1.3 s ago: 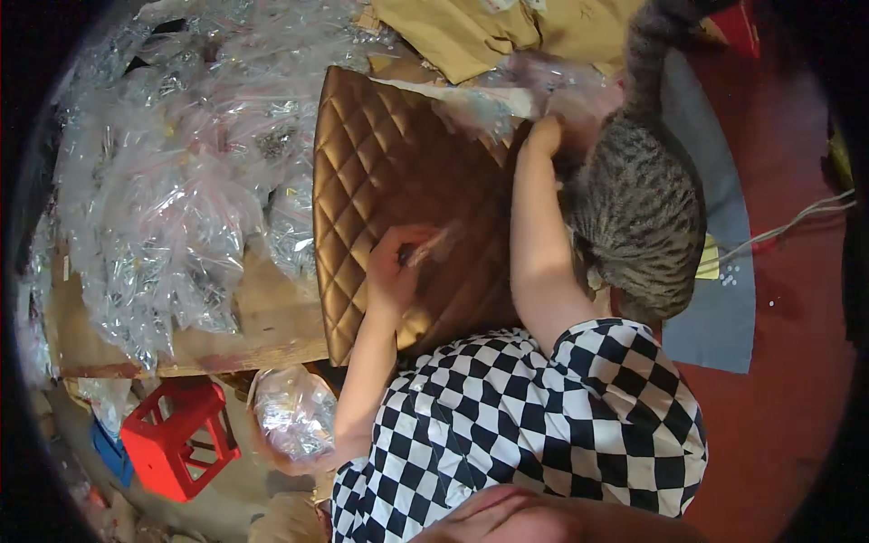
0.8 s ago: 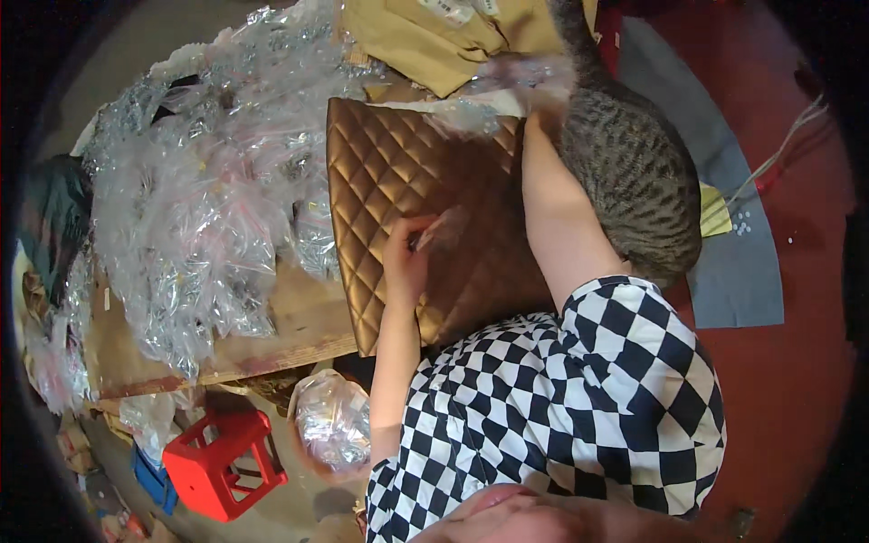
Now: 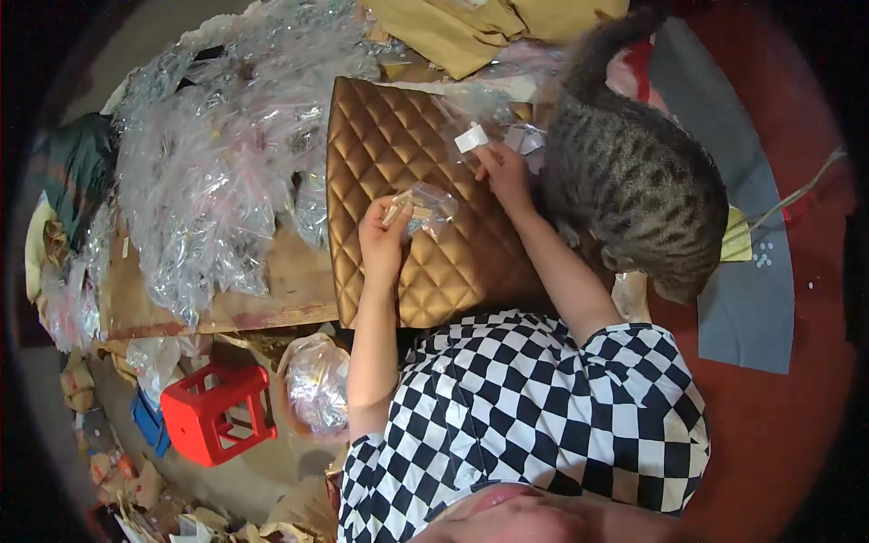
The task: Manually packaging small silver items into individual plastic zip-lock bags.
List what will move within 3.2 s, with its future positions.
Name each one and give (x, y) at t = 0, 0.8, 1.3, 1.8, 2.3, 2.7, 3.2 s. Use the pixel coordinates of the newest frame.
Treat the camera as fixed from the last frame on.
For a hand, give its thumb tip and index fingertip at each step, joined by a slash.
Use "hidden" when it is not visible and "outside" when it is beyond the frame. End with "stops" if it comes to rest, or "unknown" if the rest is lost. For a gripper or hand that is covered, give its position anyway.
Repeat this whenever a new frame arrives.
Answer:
small clear bag of wooden dowels: (424, 209) (425, 210) (422, 199) (424, 191) (428, 179) (437, 171) hidden
clear bag of silver screws: hidden hidden hidden hidden (370, 261) (382, 257) (403, 245)
pinkish plastic bag of white paper slips: (506, 138) (525, 165) stops
left hand: (407, 206)/(403, 203) (410, 203)/(395, 194) (271, 171)/(252, 180) (267, 133)/(272, 109) (341, 249)/(326, 245) (333, 249)/(333, 237) (394, 262)/(401, 247)
right hand: (477, 151)/(474, 153) (434, 219)/(426, 203) (428, 204)/(424, 196) (424, 197)/(424, 191) (435, 185)/(435, 178) (438, 176)/(439, 165) (396, 225)/(391, 219)

